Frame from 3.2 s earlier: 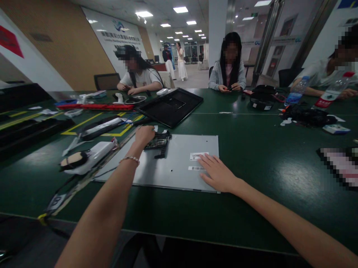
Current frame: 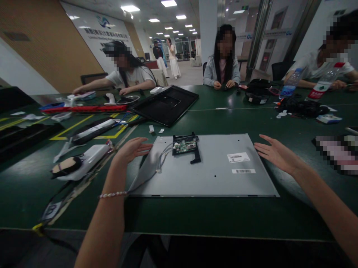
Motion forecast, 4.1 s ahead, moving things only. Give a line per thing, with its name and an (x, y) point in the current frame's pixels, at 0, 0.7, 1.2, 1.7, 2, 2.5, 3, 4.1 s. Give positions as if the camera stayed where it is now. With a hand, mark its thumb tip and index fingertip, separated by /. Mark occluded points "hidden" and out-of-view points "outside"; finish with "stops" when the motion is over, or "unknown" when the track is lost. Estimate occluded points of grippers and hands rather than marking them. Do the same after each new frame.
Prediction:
gray metal display panel: (203, 162) (220, 162) (227, 164) (227, 164) (228, 163) (233, 165) stops
circuit board in black bracket with cable: (185, 146) (185, 146) (185, 146) (185, 146) (185, 146) (185, 146) (214, 146) (229, 158)
left hand: (147, 140)/(148, 139) (163, 139)/(163, 139) (173, 141)/(171, 140) (173, 140)/(174, 138) (175, 139)/(176, 137) (193, 146)/(186, 133) (209, 158)/(206, 131) (220, 170)/(220, 140)
right hand: (265, 137)/(260, 135) (276, 137)/(273, 134) (276, 138)/(276, 133) (283, 138)/(279, 134) (284, 137)/(282, 133) (282, 138)/(282, 132) (274, 143)/(276, 134) (264, 151)/(266, 139)

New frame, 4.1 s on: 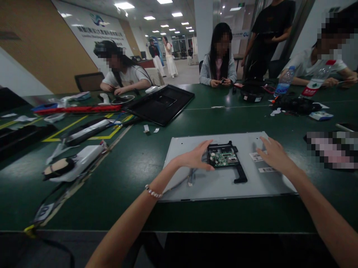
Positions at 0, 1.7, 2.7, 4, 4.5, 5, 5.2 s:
short piece of pale tape: (157, 130) (158, 129) hidden (224, 144) stops
left hand: (212, 169)/(213, 139) (155, 130)/(154, 132) (221, 142)/(221, 145) (149, 139)/(150, 133) (151, 135)/(152, 133) (198, 159)/(205, 155) (205, 166)/(213, 156)

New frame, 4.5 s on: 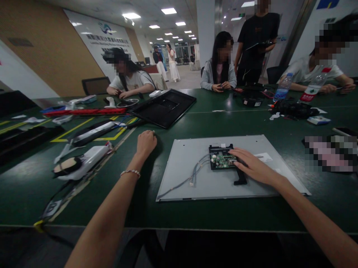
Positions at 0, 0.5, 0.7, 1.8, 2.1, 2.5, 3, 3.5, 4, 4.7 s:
long strip of pale tape: (154, 133) hidden hidden (199, 173) (201, 174) (198, 171) (201, 173) (203, 175) (201, 169) (138, 166)
left hand: (155, 137)/(156, 134) (200, 159)/(206, 155) (206, 165)/(214, 157) (194, 178)/(195, 167) (195, 179)/(200, 166) (196, 179)/(202, 170) (198, 175)/(201, 172) (200, 173)/(198, 167) (199, 173)/(196, 164) (171, 180)/(163, 169)
right hand: (235, 165)/(228, 153) (224, 163)/(218, 147) (215, 166)/(208, 150) (209, 174)/(205, 175) (209, 175)/(205, 176) (208, 178)/(204, 178) (206, 206)/(201, 180) (213, 209)/(206, 185) (258, 172)/(250, 157) (293, 158)/(288, 150)

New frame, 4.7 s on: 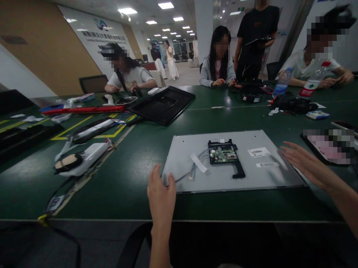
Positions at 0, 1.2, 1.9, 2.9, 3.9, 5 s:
gray metal display panel: (225, 159) (185, 157) hidden hidden (167, 157) (167, 156)
circuit board in black bracket with cable: (223, 154) (223, 154) (223, 154) (162, 152) (155, 143) (156, 140)
left hand: (170, 174)/(162, 164) (154, 179)/(139, 170) (157, 180)/(145, 170) (167, 174)/(165, 156) (159, 151)/(158, 141) (145, 134)/(148, 130)
right hand: (290, 152)/(285, 144) (229, 176)/(220, 161) unknown

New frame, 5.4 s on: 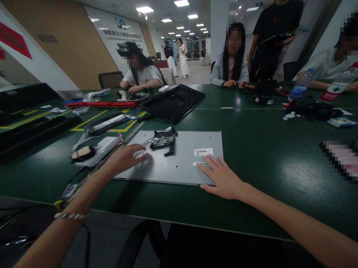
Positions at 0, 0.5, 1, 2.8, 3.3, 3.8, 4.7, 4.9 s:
gray metal display panel: (174, 156) (174, 156) (174, 156) (182, 158) (185, 158) (191, 161) (211, 164) (218, 164)
long strip of pale tape: (141, 154) hidden hidden (157, 125) stops
left hand: (146, 155)/(146, 150) (147, 131)/(147, 130) unknown
right hand: (201, 189)/(198, 166) (201, 188)/(198, 165) (200, 188)/(197, 165) (238, 136)/(233, 133) (241, 136)/(237, 134) (247, 138)/(243, 135) (276, 141)/(271, 136) (280, 142)/(277, 136)

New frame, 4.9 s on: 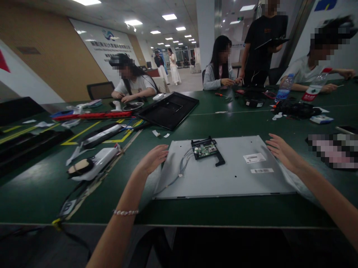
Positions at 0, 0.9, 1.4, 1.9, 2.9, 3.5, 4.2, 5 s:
gray metal display panel: (220, 165) (233, 165) stops
circuit board in black bracket with cable: (205, 150) (205, 150) (205, 150) (221, 148) (227, 146) (226, 150) (228, 154) (231, 157)
left hand: (167, 148)/(168, 146) (195, 159)/(190, 149) (205, 161)/(195, 143) (216, 158)/(211, 134) (220, 167)/(218, 137) (221, 170)/(218, 139) (222, 172)/(220, 141) (225, 174)/(223, 143)
right hand: (273, 139)/(270, 135) (266, 152)/(266, 140) (266, 152)/(265, 144) (266, 152)/(265, 144) (265, 152)/(264, 143) (265, 153)/(264, 144) (256, 149)/(251, 141) (239, 168)/(232, 145)

